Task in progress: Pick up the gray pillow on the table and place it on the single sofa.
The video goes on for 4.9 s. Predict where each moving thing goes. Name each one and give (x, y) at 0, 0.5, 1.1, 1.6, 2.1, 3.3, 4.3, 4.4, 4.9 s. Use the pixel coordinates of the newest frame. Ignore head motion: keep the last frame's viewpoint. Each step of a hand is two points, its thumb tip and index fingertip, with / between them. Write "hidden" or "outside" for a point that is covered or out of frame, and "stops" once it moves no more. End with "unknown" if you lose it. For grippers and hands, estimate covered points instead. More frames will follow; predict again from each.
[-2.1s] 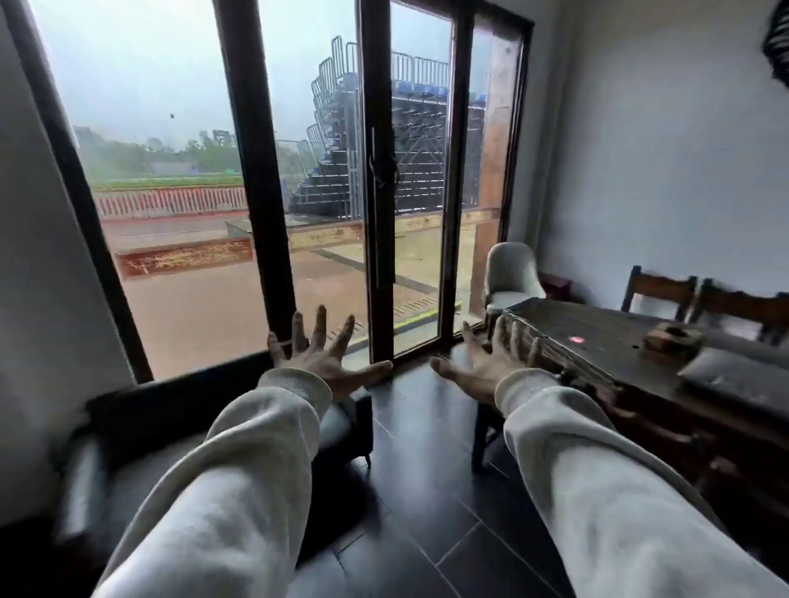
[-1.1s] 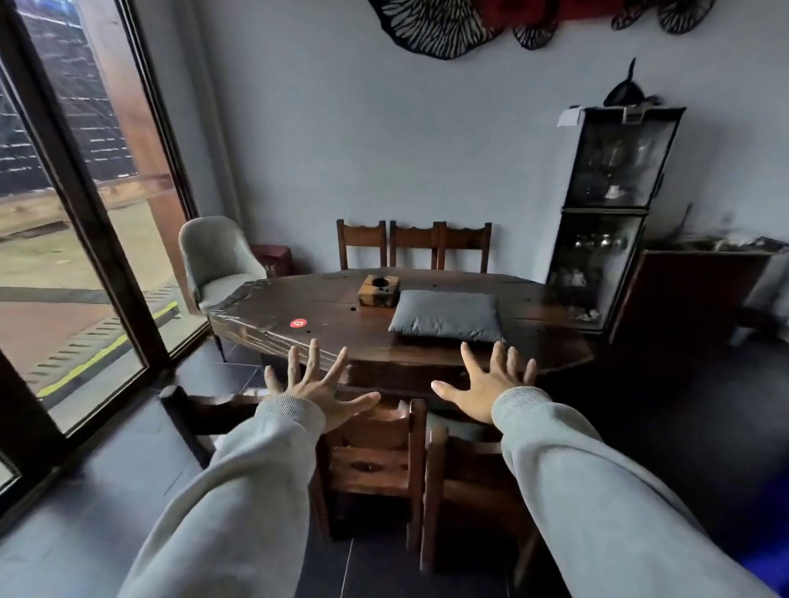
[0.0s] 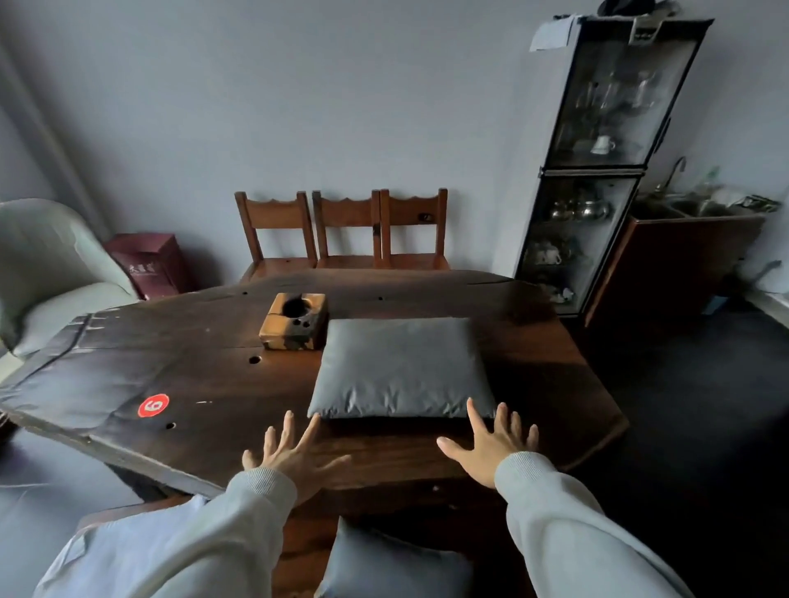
large gray pillow: (401, 366) (401, 366) (396, 368) (400, 372) (432, 349) hidden hidden hidden hidden
left hand: (350, 453)/(318, 410) (357, 386)/(334, 364) (359, 362)/(334, 346) (350, 354)/(340, 359) (358, 347)/(332, 315) unknown
right hand: (440, 432)/(472, 396) (443, 381)/(472, 365) (430, 357)/(466, 350) (441, 364)/(485, 352) (516, 330)/(535, 336) unknown

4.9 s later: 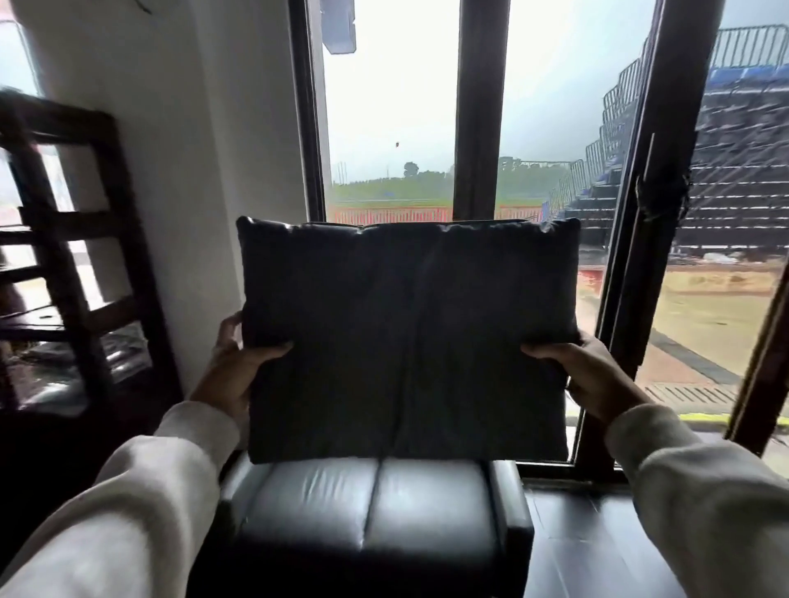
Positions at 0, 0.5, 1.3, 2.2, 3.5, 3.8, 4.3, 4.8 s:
large gray pillow: (409, 340) (394, 327) (430, 359) (429, 443) (431, 427) stops
left hand: (293, 350)/(263, 311) (305, 335)/(291, 304) (375, 332)/(364, 320) (383, 402)/(380, 403) (385, 416)/(388, 405) (388, 413)/(389, 404) (388, 412)/(387, 403) (413, 384)/(407, 372)
right hand: (521, 354)/(527, 332) (466, 345)/(475, 325) (478, 335)/(500, 329) (463, 400)/(478, 408) (477, 414)/(471, 403) (468, 416)/(471, 408) (467, 412)/(479, 405) (458, 391)/(471, 379)

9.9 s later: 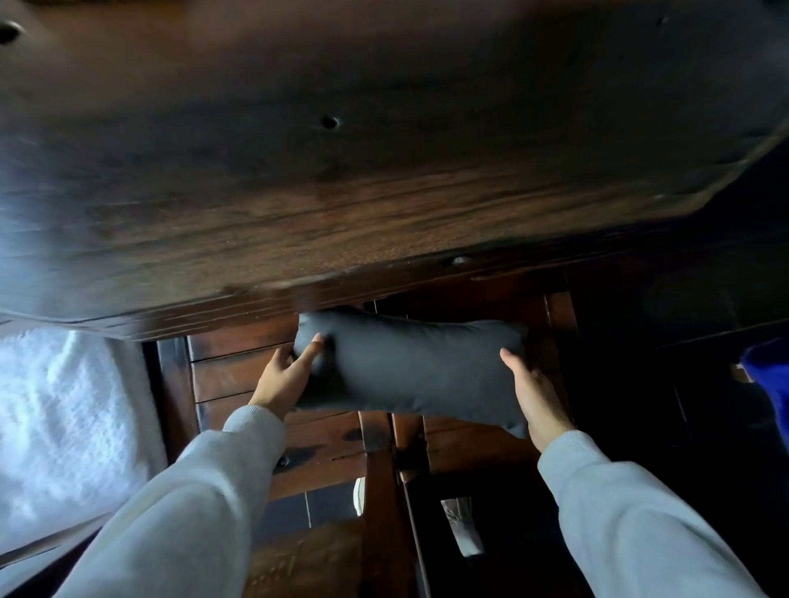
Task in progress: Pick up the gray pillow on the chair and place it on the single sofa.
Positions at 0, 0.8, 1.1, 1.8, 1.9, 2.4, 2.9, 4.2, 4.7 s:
small oblong gray pillow: (413, 367) outside hidden hidden hidden hidden hidden hidden outside
left hand: (324, 336)/(314, 353) outside unknown
right hand: (501, 347)/(513, 367) outside/(680, 402) unknown

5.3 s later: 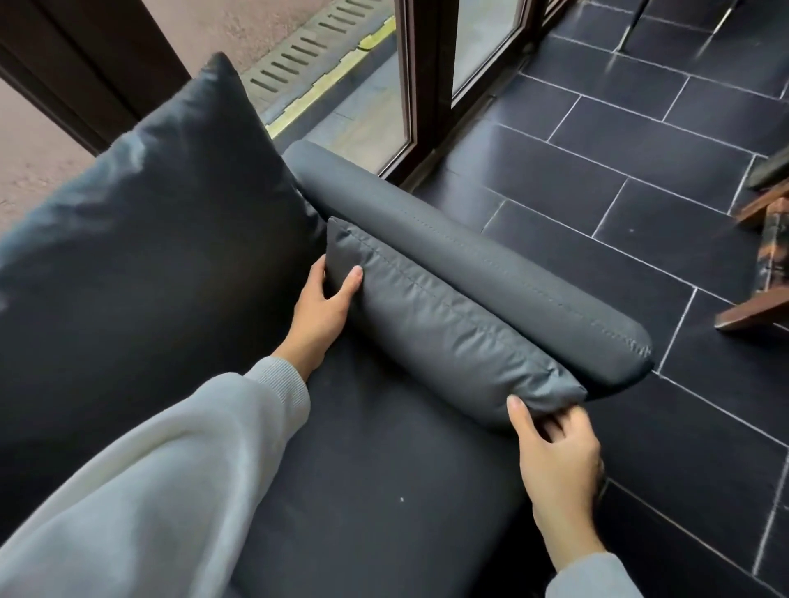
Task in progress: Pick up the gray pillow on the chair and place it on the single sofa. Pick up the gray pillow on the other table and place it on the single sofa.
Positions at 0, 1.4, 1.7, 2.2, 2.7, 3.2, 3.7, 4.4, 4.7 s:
small oblong gray pillow: (446, 333) (366, 277) stops

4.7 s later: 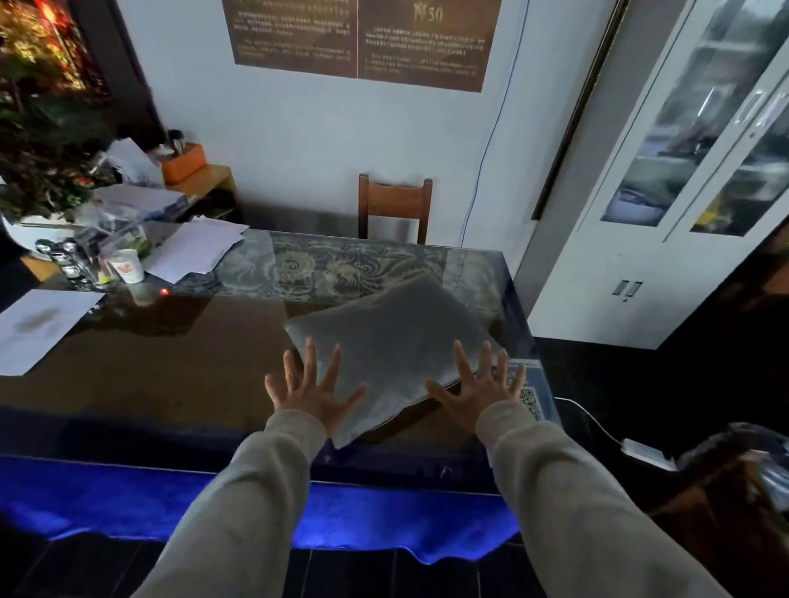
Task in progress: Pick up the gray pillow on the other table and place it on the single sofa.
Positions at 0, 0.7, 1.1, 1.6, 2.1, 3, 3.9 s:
large gray pillow: (388, 351) (388, 351) (394, 348) (329, 380) outside hidden hidden
left hand: (366, 383)/(336, 344) (360, 344)/(320, 345) (356, 333)/(300, 347) (254, 382)/(193, 401) unknown
right hand: (428, 379)/(462, 339) (432, 306)/(453, 298) (433, 299)/(454, 299) (361, 312)/(382, 308) outside/(40, 539) unknown

